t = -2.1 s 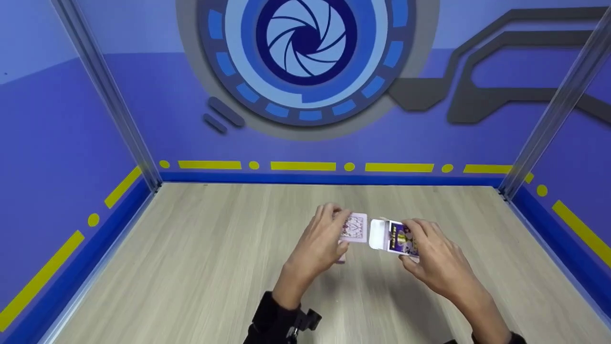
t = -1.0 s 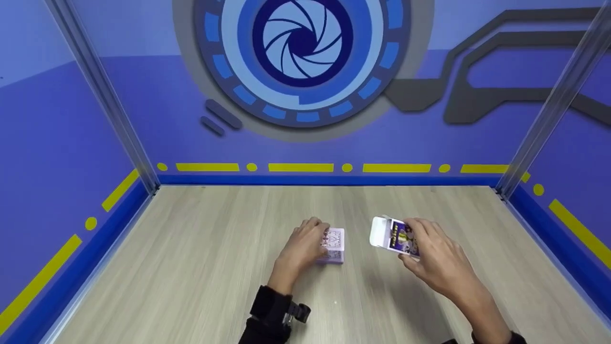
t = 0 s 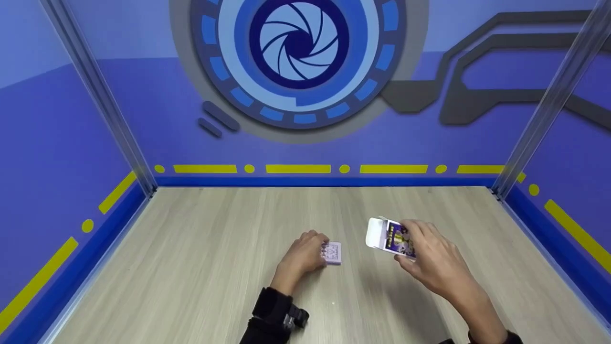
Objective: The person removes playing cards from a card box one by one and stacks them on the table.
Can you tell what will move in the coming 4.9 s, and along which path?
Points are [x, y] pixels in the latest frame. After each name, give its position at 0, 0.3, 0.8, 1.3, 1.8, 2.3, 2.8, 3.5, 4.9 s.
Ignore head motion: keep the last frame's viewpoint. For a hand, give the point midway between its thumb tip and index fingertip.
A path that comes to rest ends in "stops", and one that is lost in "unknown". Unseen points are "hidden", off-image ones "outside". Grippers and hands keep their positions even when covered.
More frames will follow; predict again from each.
left hand: [329, 256] [329, 256] [330, 257] [334, 223] [375, 236] [373, 239] [374, 242] [368, 241] [366, 244]

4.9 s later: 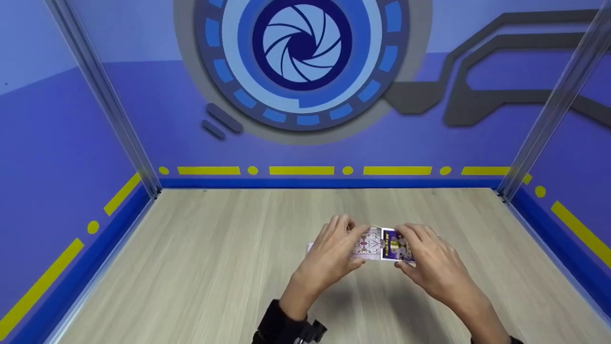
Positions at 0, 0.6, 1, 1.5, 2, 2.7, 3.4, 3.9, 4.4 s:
pink-backed playing card: [367, 243] [340, 227] [331, 230] [332, 241] [333, 249] [330, 253] [317, 254] stops
left hand: [370, 247] [341, 229] [332, 232] [332, 245] [330, 252] [329, 257] [332, 231] [367, 230] [373, 246]

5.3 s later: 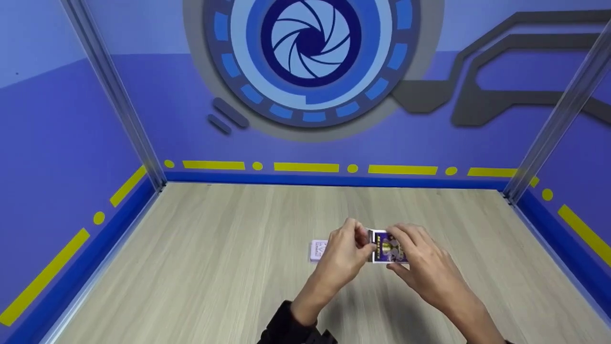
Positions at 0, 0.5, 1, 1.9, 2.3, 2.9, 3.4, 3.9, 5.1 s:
purple and white card box: [387, 247] [387, 247] [393, 243] [391, 246] [399, 240] [410, 234] [412, 233] [409, 234] [406, 236]
pink-backed playing card: hidden hidden [369, 239] [366, 246] [357, 237] [340, 229] [335, 239] [335, 245] [334, 249]
left hand: [372, 246] [370, 244] [366, 232] [370, 248] [357, 239] [335, 230] [330, 242] [331, 246] [333, 254]
right hand: [391, 253] [390, 253] [396, 248] [393, 252] [402, 246] [415, 240] [418, 241] [415, 242] [411, 243]

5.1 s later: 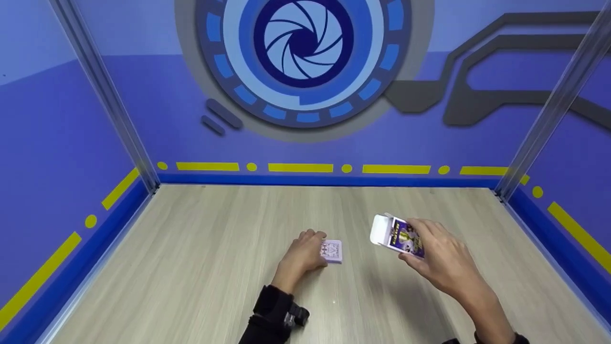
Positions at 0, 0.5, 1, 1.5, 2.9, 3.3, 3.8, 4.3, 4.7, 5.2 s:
pink-backed playing card: hidden hidden hidden hidden [365, 237] [362, 237] [362, 238] [345, 227] [329, 229] [324, 237]
left hand: [328, 254] [330, 236] [364, 227] [373, 235] [364, 227] [368, 241] [364, 242] [345, 228] [328, 230] [321, 241]
right hand: [405, 242] [405, 242] [401, 243] [394, 246] [392, 247] [393, 247] [392, 247] [408, 239] [413, 238] [414, 237]

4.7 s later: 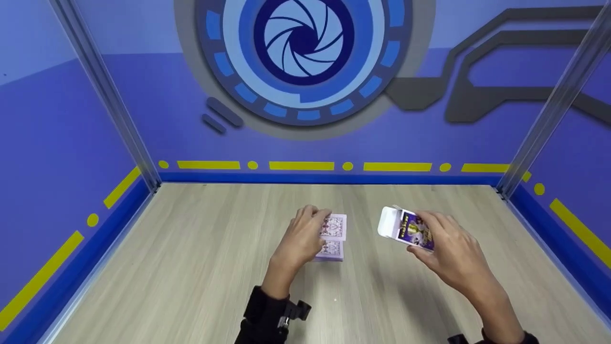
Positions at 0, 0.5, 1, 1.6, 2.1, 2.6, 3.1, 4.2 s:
purple and white card box: [409, 227] [410, 227] [409, 229] [407, 230] [406, 229] [407, 230] [405, 229] [394, 238]
pink-backed playing card: [330, 226] [326, 235] [330, 241] [330, 244] [330, 246] [331, 247] [334, 251] [334, 251]
left hand: [329, 228] [322, 239] [326, 244] [328, 250] [329, 251] [331, 250] [355, 218] [377, 233]
right hand: [414, 235] [415, 235] [414, 237] [413, 237] [413, 238] [413, 238] [410, 237] [397, 244]

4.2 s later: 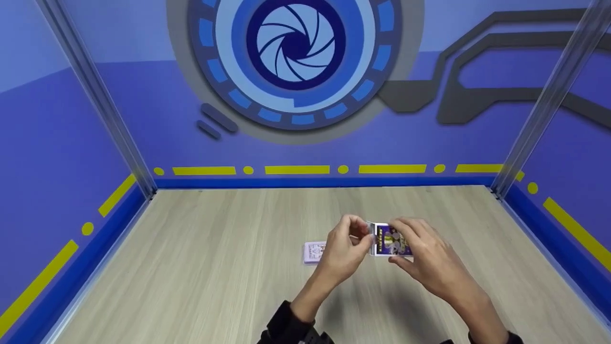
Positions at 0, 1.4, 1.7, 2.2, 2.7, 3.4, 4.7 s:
purple and white card box: [390, 240] [394, 236] [393, 237] [396, 233] [406, 228] stops
pink-backed playing card: hidden [361, 232] [361, 234] [349, 230] [333, 224] [326, 243] [325, 250]
left hand: [372, 235] [363, 234] [364, 240] [352, 234] [336, 229] [326, 246] [326, 254]
right hand: [392, 245] [397, 242] [394, 244] [402, 240] [412, 235] stops

